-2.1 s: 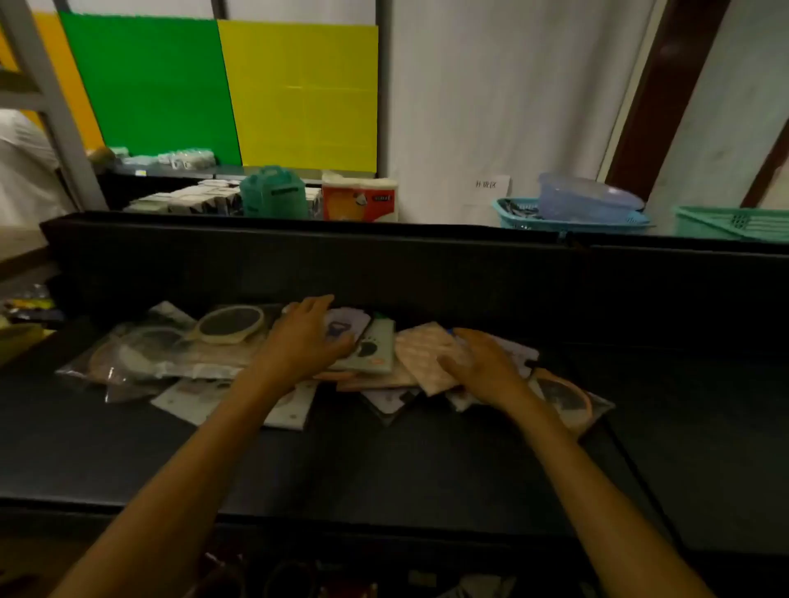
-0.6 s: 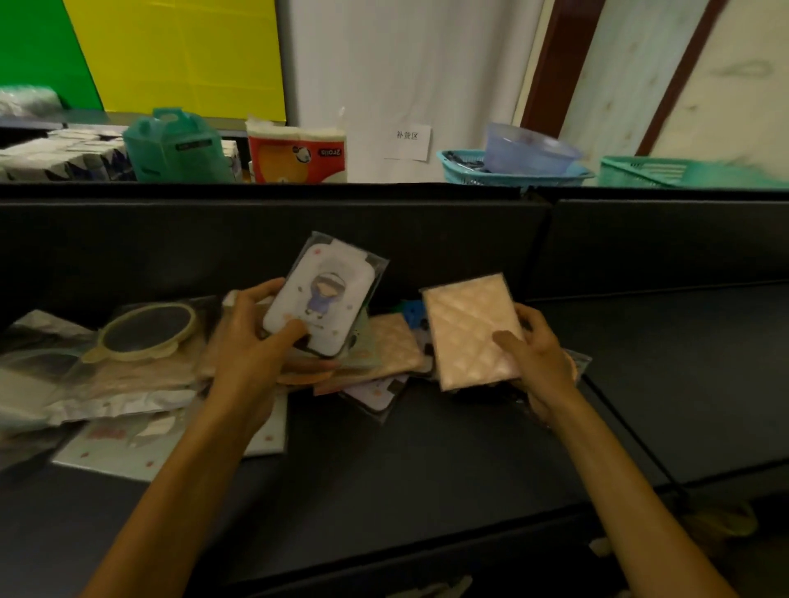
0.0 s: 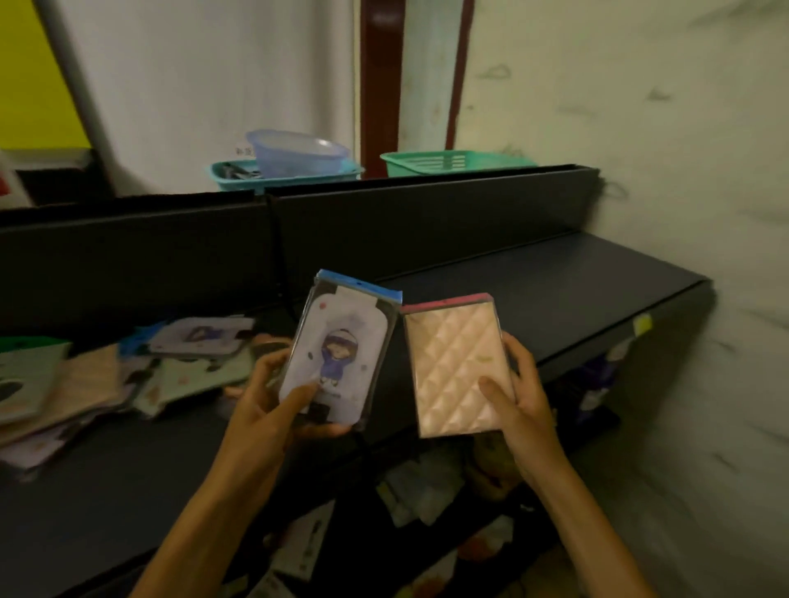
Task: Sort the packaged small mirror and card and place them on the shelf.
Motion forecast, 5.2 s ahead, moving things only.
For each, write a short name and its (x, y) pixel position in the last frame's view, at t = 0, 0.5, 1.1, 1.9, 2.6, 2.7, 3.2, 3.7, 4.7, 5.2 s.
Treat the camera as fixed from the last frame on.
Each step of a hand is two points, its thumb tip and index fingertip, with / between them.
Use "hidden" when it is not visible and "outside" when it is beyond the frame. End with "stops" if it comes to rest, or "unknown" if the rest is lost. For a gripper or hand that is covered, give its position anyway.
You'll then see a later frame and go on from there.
cartoon girl mirror with blue header: (340, 353) (523, 323) (559, 246) (572, 248) (566, 265) stops
pink quilted mirror with pink header: (459, 365) (633, 356) (624, 264) (597, 260) (599, 258) (600, 258) (606, 255) stops
pale green footprint mirror: (25, 380) (25, 380) (25, 380) (25, 380) (25, 380) (25, 380) (25, 380) (25, 380) (25, 380) outside
cartoon girl mirror with blue header: (201, 335) (201, 335) (201, 335) (201, 335) (201, 335) (201, 335) (201, 335) (201, 335) (201, 335) (185, 334)
left hand: (316, 385)/(310, 351) (526, 342)/(506, 320) (561, 259)/(549, 242) (584, 255)/(566, 243) (578, 266)/(558, 264) (580, 267)/(557, 263) (563, 280)/(535, 262) (487, 334)/(450, 307) (97, 415)/(43, 383) (16, 392)/outside
right hand: (480, 376)/(496, 334) (662, 363)/(681, 328) (645, 260)/(656, 234) (623, 250)/(616, 238) (620, 248)/(610, 236) (620, 248)/(609, 236) (595, 257)/(583, 242) (526, 306)/(507, 285) (229, 348)/(220, 314) (190, 346)/(208, 309)

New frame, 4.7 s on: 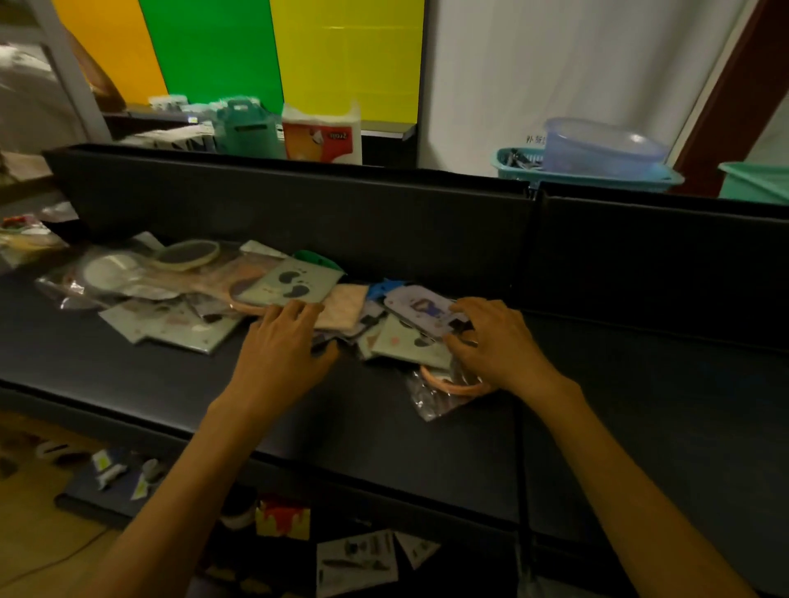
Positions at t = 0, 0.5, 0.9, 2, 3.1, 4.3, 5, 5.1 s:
pale green footprint mirror: (291, 282) (300, 285) (307, 284) (593, 422) outside outside outside outside
cartoon girl mirror with blue header: (424, 308) (420, 305) (429, 310) outside outside outside outside outside
left hand: (336, 342)/(319, 301) (307, 297)/(288, 266) (303, 296)/(293, 246) (567, 442)/(561, 391) outside outside outside outside
right hand: (444, 335)/(450, 299) (415, 316)/(442, 288) (409, 317)/(456, 289) outside outside outside outside outside

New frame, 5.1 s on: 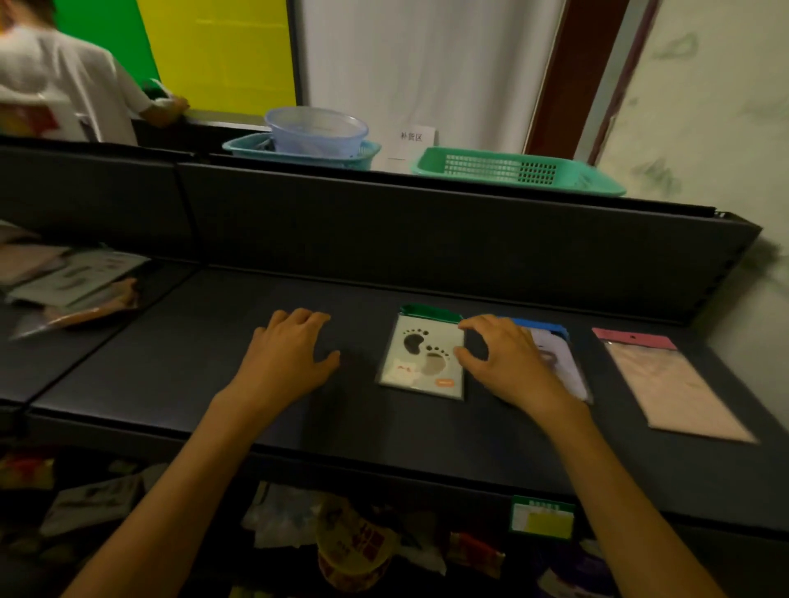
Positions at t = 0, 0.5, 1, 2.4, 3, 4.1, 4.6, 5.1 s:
orange bear-ear round mirror in bag: hidden outside outside outside outside outside (44, 367) (223, 377)
Happy Day footprint mirror: (78, 276) (78, 276) (78, 276) (75, 277) (83, 272) (65, 297) (212, 473) (409, 490)
left hand: (341, 350)/(328, 305) (89, 367)/(88, 318) outside outside outside outside (58, 360)/(78, 313) (211, 370)/(252, 323)
right hand: (454, 347)/(458, 320) (204, 348)/(221, 320) (54, 315)/(73, 289) (35, 280)/(100, 260) (50, 270)/(103, 251) (22, 298)/(59, 280) (155, 497)/(211, 479) (380, 515)/(439, 497)

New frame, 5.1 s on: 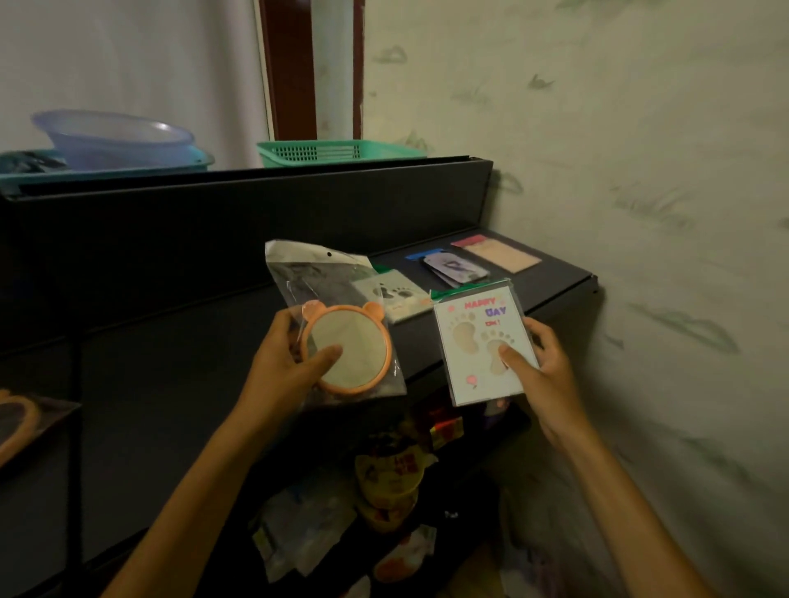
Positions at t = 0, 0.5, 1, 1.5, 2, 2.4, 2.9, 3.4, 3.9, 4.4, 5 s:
orange bear-ear round mirror in bag: (345, 350) (342, 302) (327, 308) (306, 325) (308, 323) (302, 324) stops
Happy Day footprint mirror: (485, 343) (431, 288) (387, 291) (383, 296) (384, 295) (389, 288) stops
orange bear-ear round mirror in bag: (12, 423) (12, 423) (12, 423) (12, 423) (12, 423) (12, 423) (12, 423) (12, 423) outside outside (29, 402)
left hand: (337, 348)/(317, 309) (334, 299)/(308, 271) (321, 307)/(286, 285) (301, 321)/(265, 304) (303, 315)/(265, 302) (296, 322)/(258, 295) (207, 387)/(150, 353) outside outside outside outside
right hand: (499, 348)/(515, 321) (447, 279)/(452, 260) (406, 275)/(410, 255) (389, 278)/(382, 261) (385, 278)/(379, 262) (373, 283)/(363, 264) (301, 326)/(285, 299) (46, 464)/(45, 416) outside outside/(16, 394) outside/(25, 357)

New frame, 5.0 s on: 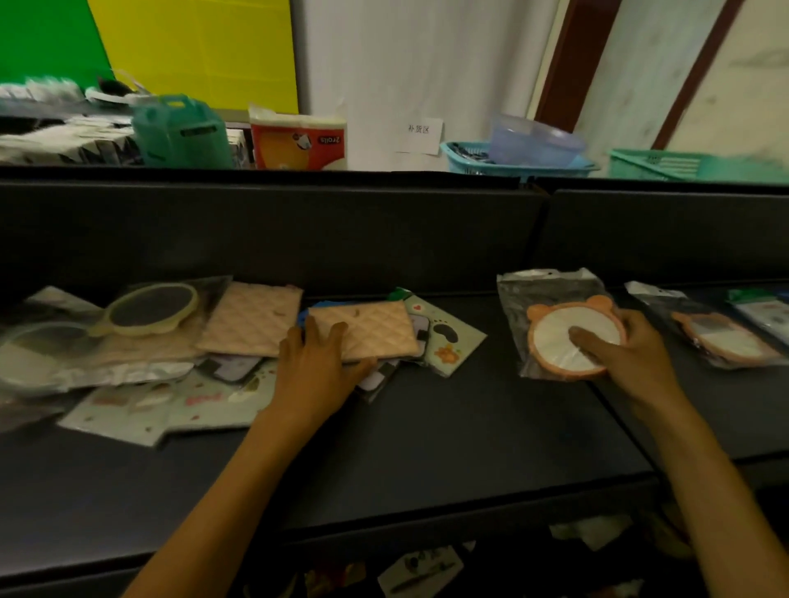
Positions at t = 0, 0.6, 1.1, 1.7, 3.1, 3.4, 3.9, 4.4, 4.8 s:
orange bear-ear round mirror in bag: (576, 339) (506, 342) (513, 338) (587, 376) outside (756, 326) (714, 330) stops
pink quilted mirror: (364, 330) (370, 330) (383, 321) (443, 360) outside (760, 324) (770, 308) outside outside
left hand: (370, 358)/(343, 320) (384, 350)/(328, 309) (363, 324)/(335, 304) (407, 330)/(393, 308) (747, 344)/(714, 298) (688, 319)/(660, 280) (688, 307)/(656, 269) (758, 292)/(734, 253) outside
right hand: (573, 331)/(599, 309) (506, 335)/(528, 310) (514, 333)/(534, 303) (612, 369)/(623, 347) outside (788, 316)/(788, 299) (755, 318)/(749, 303) outside outside

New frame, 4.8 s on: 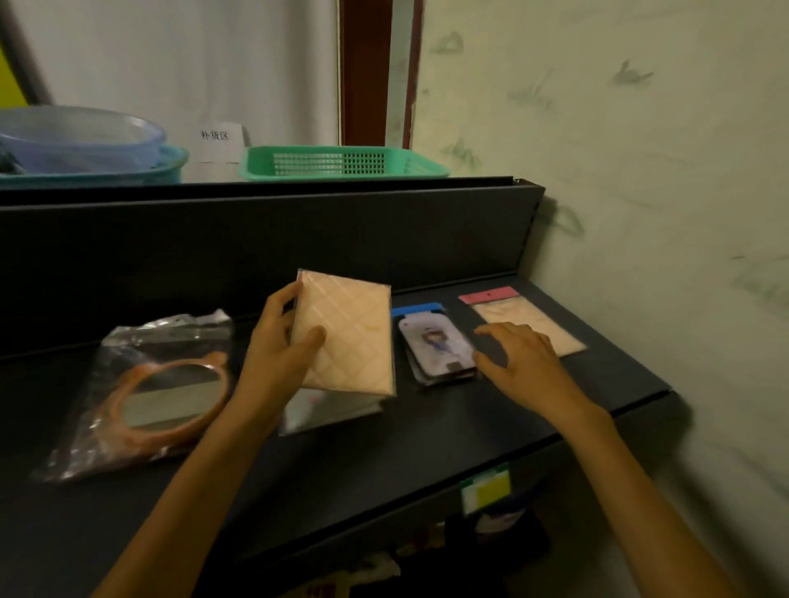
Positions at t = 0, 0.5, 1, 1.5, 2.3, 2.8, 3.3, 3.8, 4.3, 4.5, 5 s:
pink quilted mirror: (344, 334) (543, 315) (584, 315) (575, 317) (470, 370) hidden hidden hidden hidden hidden hidden
left hand: (320, 328)/(296, 280) (480, 316)/(452, 279) (531, 310)/(502, 290) (479, 336)/(457, 298) outside outside outside outside outside outside outside
right hand: (473, 353)/(476, 328) (564, 331)/(557, 312) (598, 320)/(591, 303) (547, 325)/(537, 304) (123, 481)/(129, 428) outside outside outside outside outside outside

